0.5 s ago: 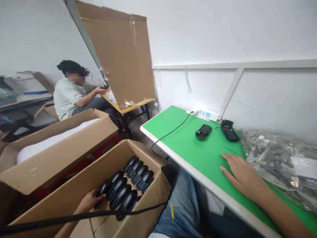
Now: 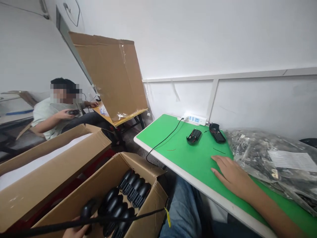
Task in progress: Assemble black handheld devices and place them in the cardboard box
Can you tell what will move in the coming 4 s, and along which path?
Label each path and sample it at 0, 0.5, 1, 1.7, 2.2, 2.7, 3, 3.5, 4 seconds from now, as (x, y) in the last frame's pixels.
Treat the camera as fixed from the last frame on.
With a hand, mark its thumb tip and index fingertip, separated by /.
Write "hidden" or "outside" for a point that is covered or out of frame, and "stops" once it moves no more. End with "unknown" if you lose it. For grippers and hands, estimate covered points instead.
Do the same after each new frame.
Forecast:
black plastic device housing: (124, 192) (158, 166) (235, 177) outside outside outside stops
black plastic device housing: (194, 137) (194, 137) (194, 137) (193, 134) (201, 134) (209, 139) (252, 179) (294, 165) (273, 150)
right hand: (212, 168)/(210, 158) (212, 168)/(207, 155) (277, 189)/(266, 180) outside unknown

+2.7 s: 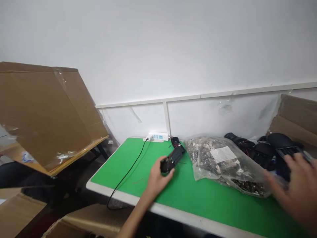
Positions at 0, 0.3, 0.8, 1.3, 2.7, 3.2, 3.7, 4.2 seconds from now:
black plastic device housing: (172, 159) (206, 190) (225, 164) (213, 155) (194, 141) (198, 145) stops
left hand: (173, 171)/(168, 159) (204, 184)/(202, 184) (212, 168)/(211, 160) unknown
right hand: (253, 179)/(274, 157) (224, 198)/(217, 181) (219, 170)/(221, 171) (210, 161)/(217, 160) (244, 183)/(240, 179) (241, 182)/(240, 180) (242, 183)/(240, 180) (240, 181)/(237, 178)

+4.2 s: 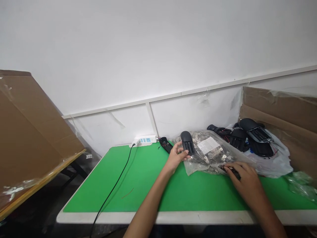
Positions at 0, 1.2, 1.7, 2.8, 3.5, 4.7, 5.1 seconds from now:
black plastic device housing: (188, 143) (188, 143) (187, 142) (176, 139) (180, 139) stops
small black hand tool: (235, 173) (241, 174) (244, 172) (196, 154) stops
left hand: (191, 150)/(184, 142) (191, 151)/(184, 143) (189, 149)/(182, 142) (181, 143)/(175, 141) (185, 146)/(178, 141) (185, 146)/(178, 141) (188, 148)/(181, 141)
right hand: (226, 168)/(223, 166) (233, 168)/(231, 164) (234, 165)/(231, 162) (192, 152)/(189, 152) (192, 150)/(190, 149) (192, 149)/(193, 147) (192, 151)/(188, 149)

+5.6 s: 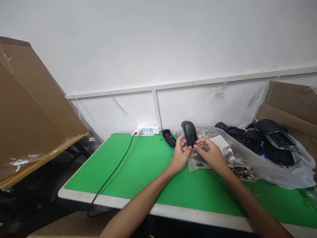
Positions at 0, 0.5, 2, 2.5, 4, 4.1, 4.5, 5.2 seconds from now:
right hand: (193, 145)/(196, 144) (193, 145)/(196, 146) (195, 147)/(197, 147) (194, 148)/(194, 148) (192, 151)/(191, 150) stops

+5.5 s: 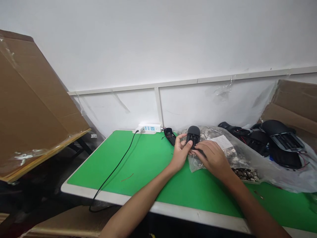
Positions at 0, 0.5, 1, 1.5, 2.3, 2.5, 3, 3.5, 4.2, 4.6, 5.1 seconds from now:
black plastic device housing: (193, 136) (194, 136) (198, 138) (190, 156) (188, 164) (188, 164) (189, 164) (190, 164) (190, 167) stops
left hand: (193, 141)/(187, 136) (197, 144)/(189, 135) (190, 139)/(185, 131) (188, 136)/(189, 137) (195, 143)/(197, 145) (195, 144)/(198, 146) (195, 144)/(195, 147) (195, 145)/(195, 149) (197, 148)/(197, 152) stops

